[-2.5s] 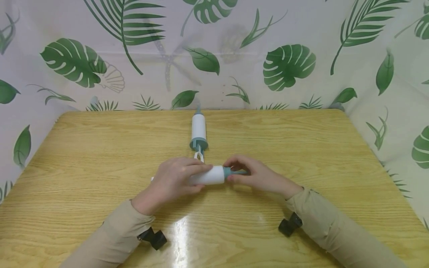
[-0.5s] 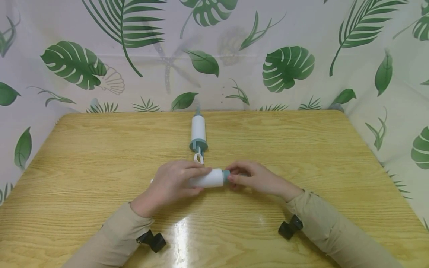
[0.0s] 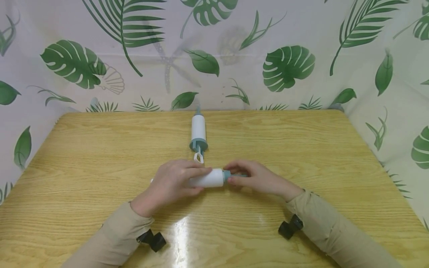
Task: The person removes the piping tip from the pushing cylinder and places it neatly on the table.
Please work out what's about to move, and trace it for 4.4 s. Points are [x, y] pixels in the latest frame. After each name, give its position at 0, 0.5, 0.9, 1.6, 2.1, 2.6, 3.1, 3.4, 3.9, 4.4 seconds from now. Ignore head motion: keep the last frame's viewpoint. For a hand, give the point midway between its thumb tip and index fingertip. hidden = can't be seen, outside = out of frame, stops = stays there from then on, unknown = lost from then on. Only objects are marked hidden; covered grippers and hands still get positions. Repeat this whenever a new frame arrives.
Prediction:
left hand: [214, 177] [214, 176] [212, 176] [211, 177] [212, 179] [213, 178] [222, 172] [227, 172] stops

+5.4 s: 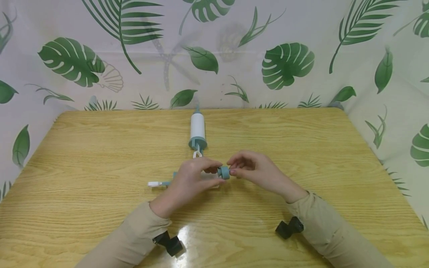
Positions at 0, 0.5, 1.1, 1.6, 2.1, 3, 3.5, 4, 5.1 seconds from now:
teal screw ring: [225, 173] [226, 173] [229, 172] [237, 170] [249, 170] [260, 173] [261, 177] stops
teal piping tip: [220, 173] [231, 173] [224, 172] [227, 171] [232, 171] [238, 177] stops
left hand: [229, 171] [231, 171] [230, 169] [230, 170] [234, 170] [243, 174] [238, 181] [238, 181] [219, 137]
right hand: [235, 166] [235, 168] [237, 168] [244, 167] [254, 167] [263, 169] [263, 173] [261, 175] [249, 150]

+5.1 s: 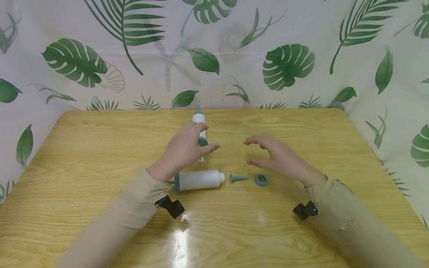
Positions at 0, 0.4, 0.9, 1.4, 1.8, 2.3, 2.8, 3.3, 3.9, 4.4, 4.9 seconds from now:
white piping cylinder with plunger and finger grips: [200, 129] [200, 128] [200, 127] [201, 128] [204, 130] [207, 133] [210, 139] [210, 141] [210, 140] [210, 141] [208, 145]
teal screw ring: [198, 112] [199, 112] [198, 113] [203, 114] [216, 120] [226, 126] [232, 135] [232, 138] [231, 137] [231, 139] [228, 142]
teal piping tip: [198, 106] [198, 105] [198, 107] [205, 109] [221, 117] [232, 123] [240, 134] [241, 138] [240, 137] [241, 137] [238, 142]
left hand: [220, 137] [211, 125] [212, 131] [209, 130] [212, 130] [215, 132] [216, 139] [216, 140] [216, 141] [216, 142] [214, 144]
right hand: [250, 150] [238, 132] [227, 126] [228, 128] [233, 131] [236, 130] [234, 136] [235, 140] stops

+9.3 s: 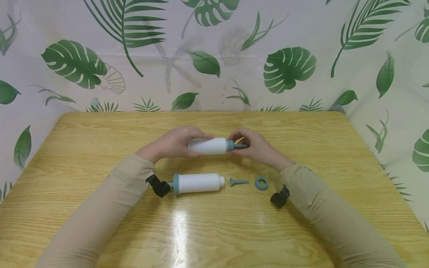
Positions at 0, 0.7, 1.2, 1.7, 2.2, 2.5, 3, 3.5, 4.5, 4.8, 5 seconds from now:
white piping cylinder with plunger and finger grips: [208, 147] [203, 146] [201, 149] [200, 149] [201, 148] [200, 148] [198, 145] stops
left hand: [215, 146] [210, 146] [207, 148] [207, 148] [207, 148] [207, 146] [214, 145] [227, 146] [236, 148] stops

